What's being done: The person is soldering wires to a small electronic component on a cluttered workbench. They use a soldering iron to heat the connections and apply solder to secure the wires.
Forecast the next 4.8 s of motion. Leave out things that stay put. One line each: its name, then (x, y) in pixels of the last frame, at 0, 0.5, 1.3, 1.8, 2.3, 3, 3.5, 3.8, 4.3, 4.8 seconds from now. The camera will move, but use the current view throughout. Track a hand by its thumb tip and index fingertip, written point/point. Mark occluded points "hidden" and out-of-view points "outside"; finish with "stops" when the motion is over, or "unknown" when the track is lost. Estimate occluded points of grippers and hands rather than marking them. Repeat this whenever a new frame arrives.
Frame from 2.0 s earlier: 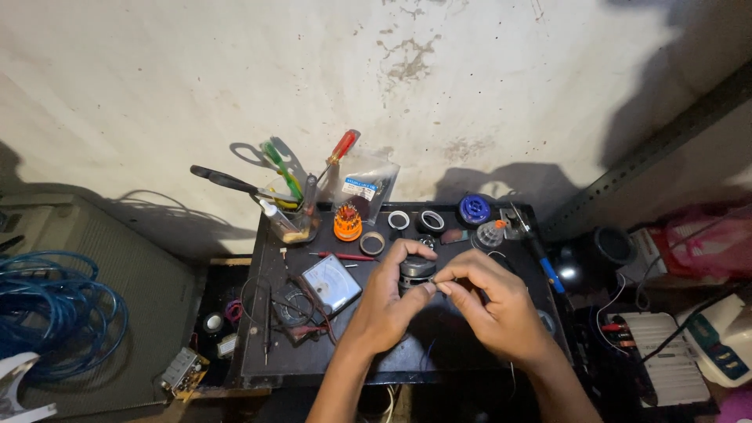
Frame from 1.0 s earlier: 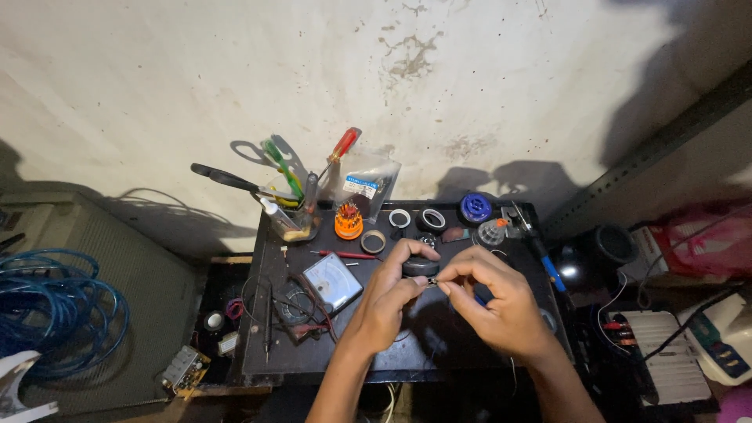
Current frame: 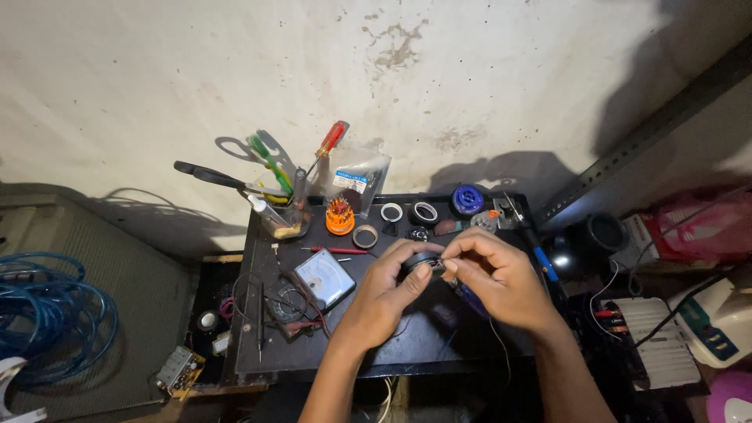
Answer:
thin wires with blue battery: (465, 298) (453, 303) (442, 311) (447, 314) (446, 313) stops
left hand: (430, 265)/(446, 253) (421, 267)/(433, 244) (416, 266)/(421, 262) (415, 264)/(416, 258) (415, 265)/(416, 256) (409, 258)/(411, 258) (410, 263)/(412, 262) (411, 265)/(412, 264) (414, 268)/(416, 266) (411, 273)/(420, 264)
right hand: (447, 262)/(445, 266) (437, 263)/(432, 259) (423, 269)/(419, 264) (422, 267)/(419, 260) (424, 264)/(421, 257) stops

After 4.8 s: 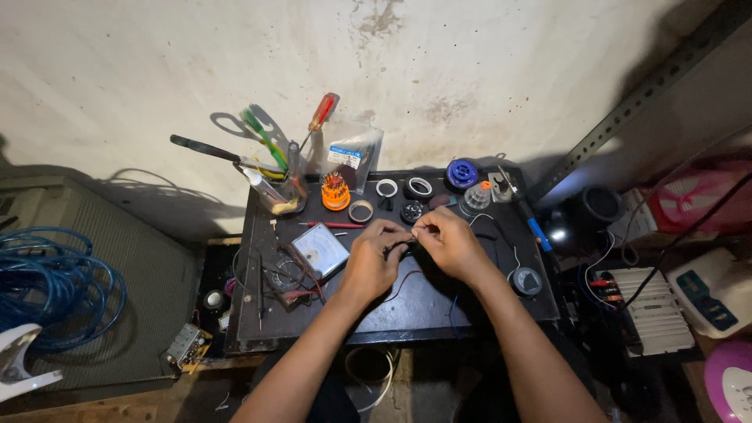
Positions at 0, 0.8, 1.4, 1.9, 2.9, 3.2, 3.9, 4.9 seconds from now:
right hand: (417, 232)/(418, 229) (416, 249)/(421, 225) (417, 245)/(418, 238) (417, 242)/(417, 238) (416, 236)/(415, 229) (415, 236)/(415, 231) (424, 234)/(419, 221) (422, 234)/(417, 230)

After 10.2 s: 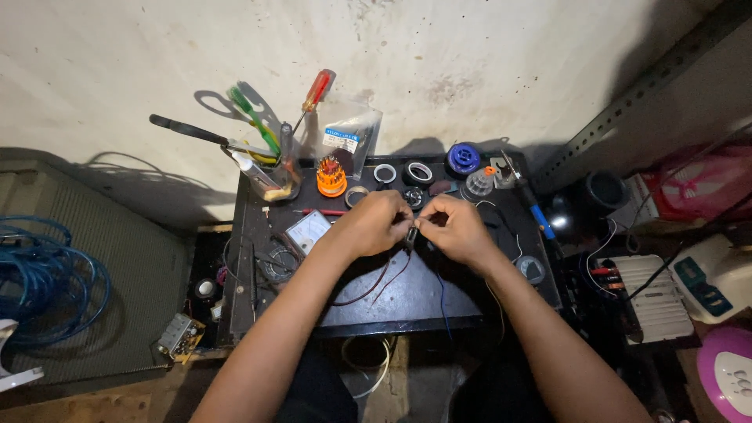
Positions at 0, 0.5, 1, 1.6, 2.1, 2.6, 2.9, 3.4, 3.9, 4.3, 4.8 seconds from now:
small round speaker: (411, 236) (412, 238) (413, 237) (416, 244) (406, 237) (409, 236) (409, 234) (432, 189) (420, 204) (406, 206) (404, 208)
thin wires with blue battery: (437, 273) (437, 276) (436, 275) (439, 282) (436, 278) (438, 274) (440, 274) (475, 256) (473, 242) (460, 232) (455, 235)
left hand: (410, 225)/(408, 223) (411, 231)/(406, 226) (412, 232)/(405, 229) (408, 236)/(406, 233) (418, 253)/(404, 217) (423, 253)/(405, 216) (424, 251)/(407, 213) (467, 218)/(438, 148) (448, 232)/(435, 163) (429, 233)/(419, 168) (433, 237)/(416, 169)
right hand: (417, 221)/(420, 219) (417, 225)/(420, 224) (419, 227)/(422, 227) (417, 226)/(422, 226) (416, 226)/(422, 227) (421, 225)/(420, 221) (420, 221)/(417, 213) (459, 175)/(461, 164) (450, 192)/(447, 198) (436, 196)/(434, 200) (434, 198)/(434, 205)

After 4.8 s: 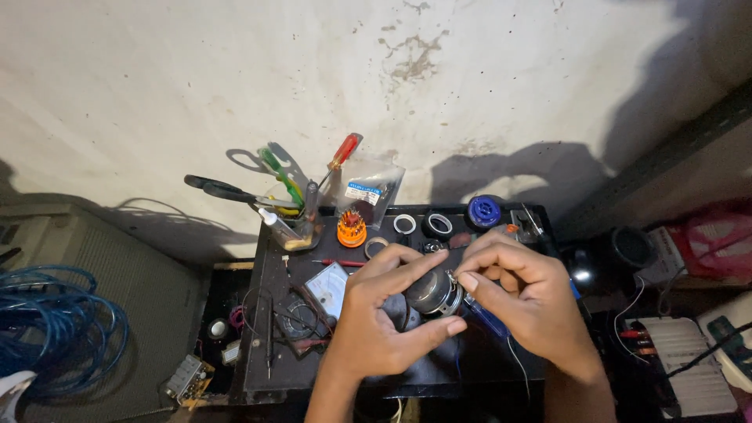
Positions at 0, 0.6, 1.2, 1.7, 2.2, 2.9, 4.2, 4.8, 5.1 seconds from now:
small round speaker: (434, 290) (432, 292) (431, 296) (428, 302) (426, 303) (428, 312) (427, 302) stops
thin wires with blue battery: (484, 317) (483, 319) (482, 321) (469, 333) (471, 337) (475, 345) (484, 328) (481, 335) (480, 334)
left hand: (464, 325)/(446, 250) (459, 323)/(444, 253) (448, 314)/(452, 258) (440, 322)/(451, 266) (441, 325)/(455, 279) (435, 333)/(459, 294) (443, 335)/(444, 262) stops
right hand: (462, 276)/(463, 283) (460, 273)/(458, 283) (462, 288)/(455, 288) (459, 303)/(454, 303) (456, 307)/(455, 306) (460, 317)/(456, 315) (462, 307)/(457, 309) (458, 316)/(465, 319) (455, 318)/(461, 316)

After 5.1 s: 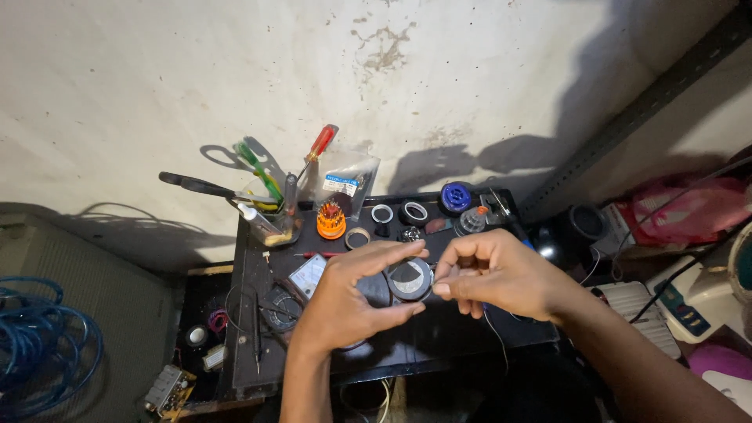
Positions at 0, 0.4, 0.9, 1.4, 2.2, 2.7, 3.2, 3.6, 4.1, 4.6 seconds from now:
small round speaker: (410, 278) (409, 276) (408, 276) (408, 278) (410, 291) (406, 278) (411, 273) (409, 270) (410, 263) (411, 260)
thin wires with blue battery: (458, 304) (457, 303) (456, 303) (463, 304) (445, 281) (461, 289) (467, 290) (461, 284) (460, 280) (458, 276)
left hand: (424, 308)/(424, 243) (424, 305)/(424, 242) (420, 306)/(421, 243) (419, 308)/(420, 238) (419, 324)/(422, 243) (416, 316)/(414, 235) (421, 302)/(417, 221) (419, 300)/(415, 221) (414, 293)/(413, 219) (414, 289)/(416, 219)
right hand: (435, 292)/(440, 290) (437, 287)/(437, 290) (441, 287)/(437, 290) (440, 277)/(441, 287) (445, 294)/(443, 296) (442, 280)/(440, 280) (437, 290)/(428, 280) (436, 283)/(429, 274) (444, 273)/(435, 267) (440, 272)/(436, 268)

